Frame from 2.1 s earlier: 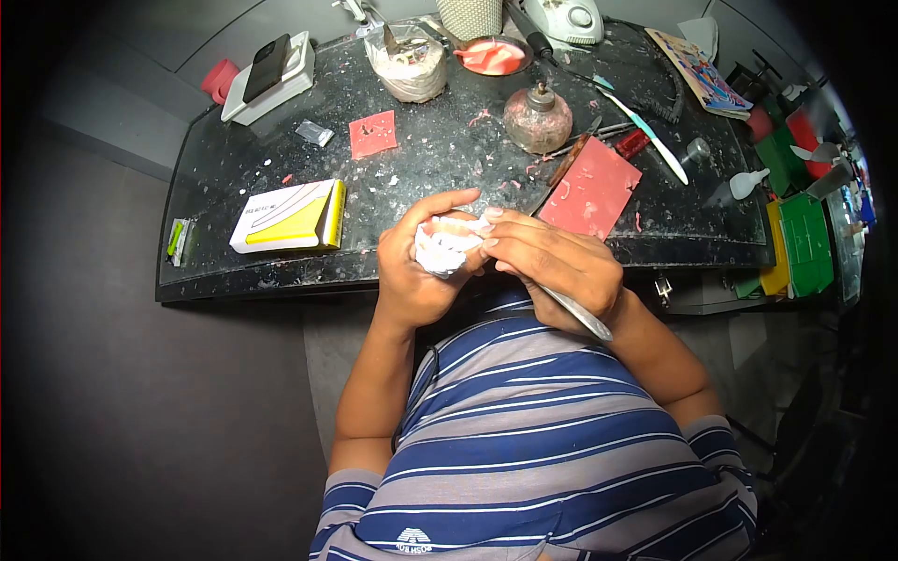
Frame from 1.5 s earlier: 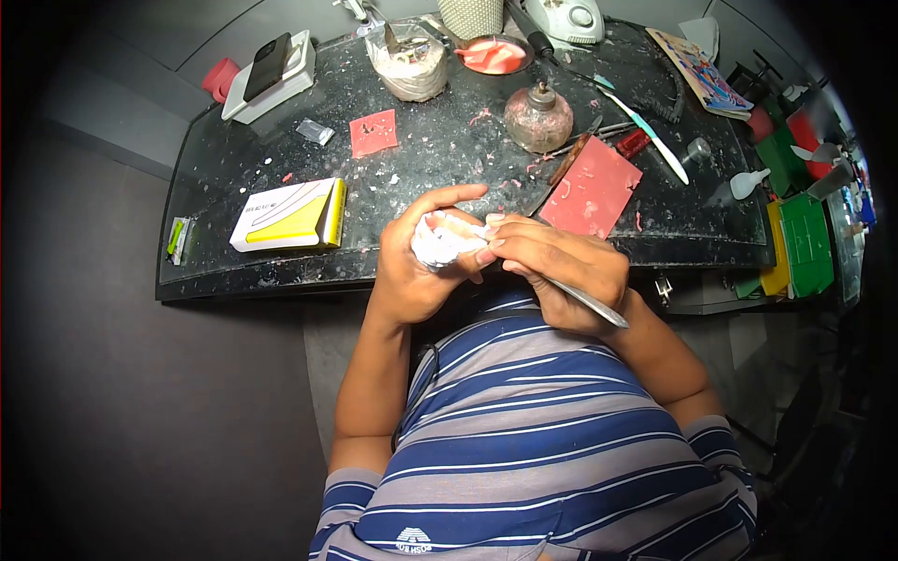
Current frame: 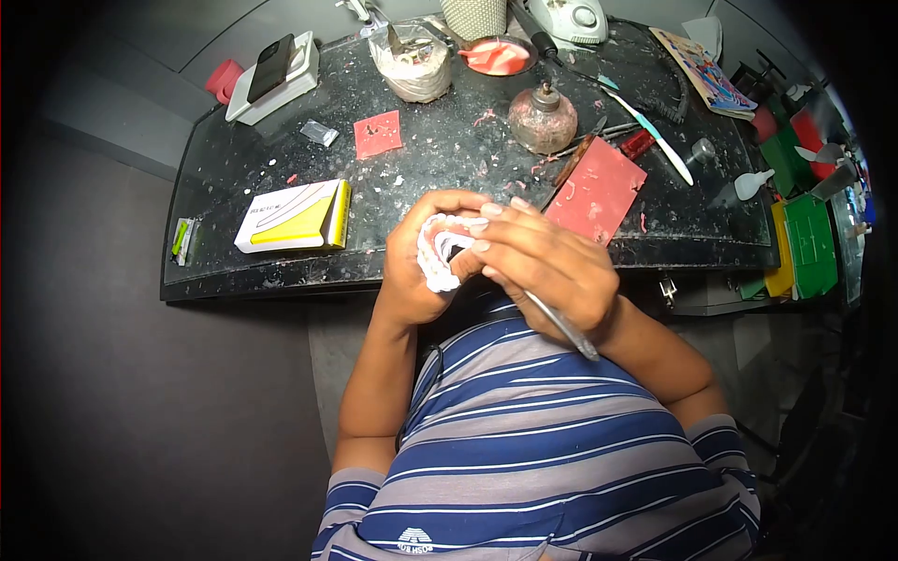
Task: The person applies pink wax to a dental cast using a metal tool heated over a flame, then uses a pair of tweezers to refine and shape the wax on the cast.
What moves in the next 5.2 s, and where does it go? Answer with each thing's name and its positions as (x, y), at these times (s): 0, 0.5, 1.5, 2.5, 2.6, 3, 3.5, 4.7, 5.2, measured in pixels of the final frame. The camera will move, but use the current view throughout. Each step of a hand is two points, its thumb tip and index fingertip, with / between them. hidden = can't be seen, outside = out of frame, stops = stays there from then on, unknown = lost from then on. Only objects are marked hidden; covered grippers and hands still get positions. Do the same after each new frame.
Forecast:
white dental cast with pink wax and teeth: (442, 245) (437, 240) (432, 249) (439, 243) (440, 243) (467, 240) (454, 242) (464, 249) (464, 250)
metal wax carving tool: (542, 306) (536, 288) (529, 295) (536, 293) (537, 294) (583, 219) (559, 235) (563, 228) (565, 227)
left hand: (492, 251)/(478, 197) (484, 254)/(451, 197) (459, 293)/(448, 182) (459, 286)/(452, 185) (459, 286)/(450, 187) (428, 219)/(464, 199) (410, 196)/(462, 206) (431, 212)/(464, 217) (431, 215)/(463, 215)
right hand: (497, 275)/(489, 250) (490, 264)/(485, 234) (474, 267)/(468, 243) (495, 264)/(482, 237) (496, 263)/(484, 240) (532, 209)/(529, 194) (508, 234)/(500, 223) stops

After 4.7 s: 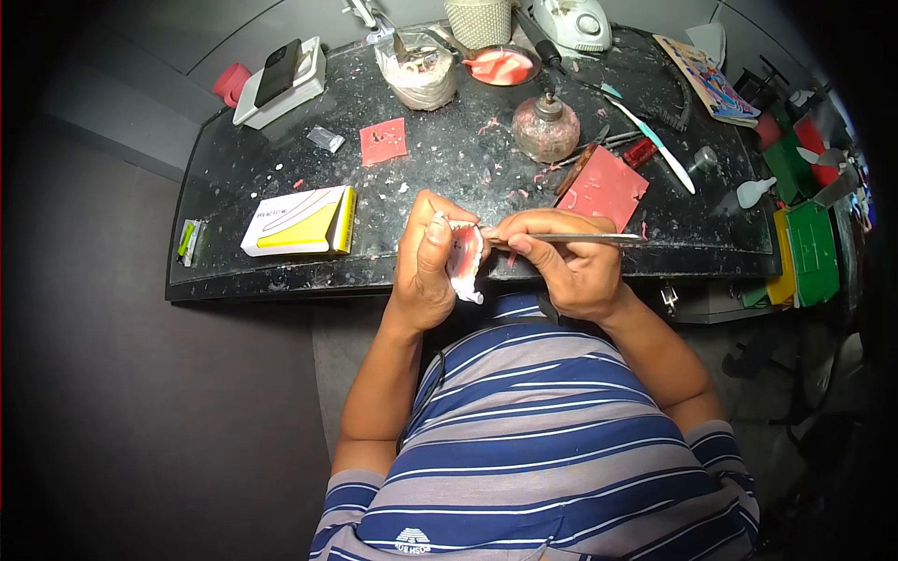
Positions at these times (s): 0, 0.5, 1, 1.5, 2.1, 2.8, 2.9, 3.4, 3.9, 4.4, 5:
white dental cast with pink wax and teeth: (466, 257) (466, 258) (469, 261) (467, 259) (466, 259) (462, 256) (460, 254) (452, 250) stops
metal wax carving tool: (564, 237) (565, 236) (563, 237) (562, 237) (561, 242) (562, 238) (562, 239) (576, 223) (541, 276) (534, 287) (535, 292)
left hand: (434, 221)/(466, 225) (434, 224)/(466, 223) (439, 227)/(467, 223) (439, 229)/(467, 222) (438, 233)/(460, 217) (426, 228)/(460, 221) (422, 224)/(460, 221) (400, 206)/(458, 220) (388, 209)/(456, 224) (389, 219)/(455, 221) (391, 220)/(451, 223)
right hand: (515, 240)/(506, 236) (515, 240)/(506, 236) (517, 239)/(506, 236) (516, 239)/(505, 239) (515, 246)/(506, 242) (516, 238)/(505, 234) (515, 240)/(504, 233) (532, 234)/(521, 221) (496, 250)/(491, 228) (490, 255)/(482, 243) (495, 264)/(487, 247)

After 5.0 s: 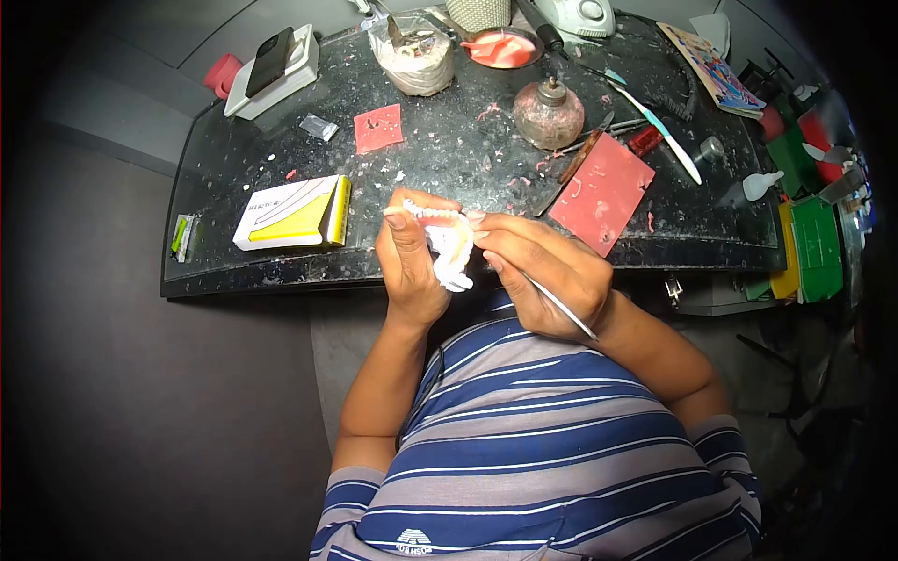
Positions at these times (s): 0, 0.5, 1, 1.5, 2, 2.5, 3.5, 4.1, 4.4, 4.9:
white dental cast with pink wax and teeth: (449, 243) (444, 237) (443, 240) (443, 239) (443, 238) (446, 237) (449, 226) (447, 214) (454, 231) (451, 241)
metal wax carving tool: (539, 286) (565, 273) (549, 275) (551, 272) (553, 270) (566, 257) (579, 241) (553, 290) (559, 292) (544, 304)
left hand: (386, 211)/(450, 213) (386, 190)/(455, 219) (380, 187)/(452, 217) (381, 188)/(452, 220) (382, 187)/(452, 218) (398, 181)/(461, 231) (405, 171)/(474, 212) (435, 202)/(462, 175) (371, 198)/(485, 210) (370, 211)/(490, 210)
right hand: (497, 257)/(488, 239) (513, 235)/(507, 216) (501, 253)/(495, 236) (503, 249)/(494, 235) (501, 248)/(496, 233) (509, 225)/(501, 210) (534, 242)/(517, 229) (494, 289)/(479, 259) (499, 288)/(487, 256) (494, 262)/(488, 245)

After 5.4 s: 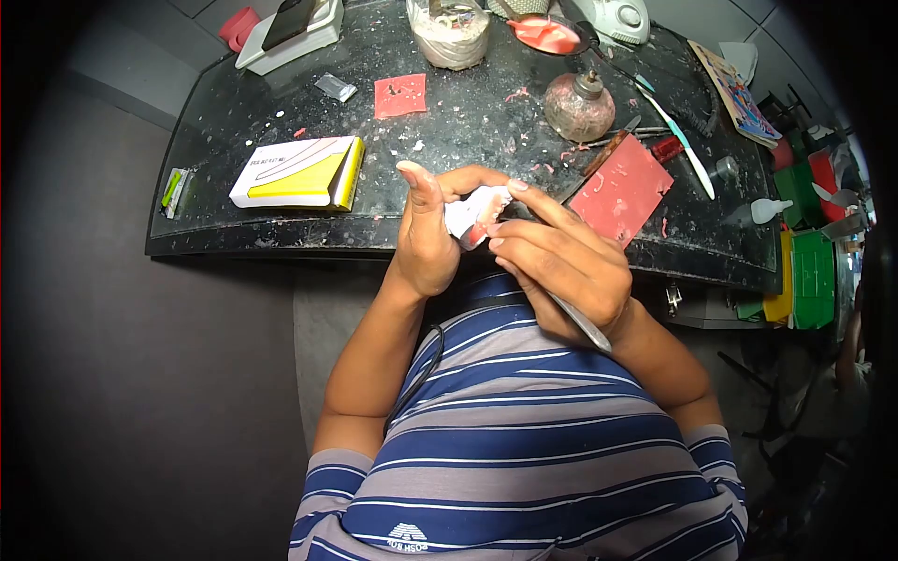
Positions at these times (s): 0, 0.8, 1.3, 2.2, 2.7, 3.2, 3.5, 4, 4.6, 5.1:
metal wax carving tool: (561, 302) (568, 285) (558, 299) (556, 292) (673, 192) (625, 223) (595, 250) (590, 254) (587, 243) (589, 235)
left hand: (395, 162)/(513, 188) (383, 165)/(513, 183) (375, 152)/(507, 182) (372, 149)/(506, 175) (386, 180)/(502, 158) (471, 270)/(491, 139) (453, 253)/(495, 146) (448, 255)/(497, 145) (380, 221)/(493, 143) (369, 216)/(494, 143)
right hand: (515, 256)/(511, 239) (513, 246)/(512, 231) (506, 258)/(504, 244) (503, 244)/(501, 229) (631, 176)/(631, 162) (587, 215)/(576, 194) (539, 231)/(531, 211) (536, 237)/(526, 222) (530, 230)/(522, 215) (536, 224)/(525, 210)

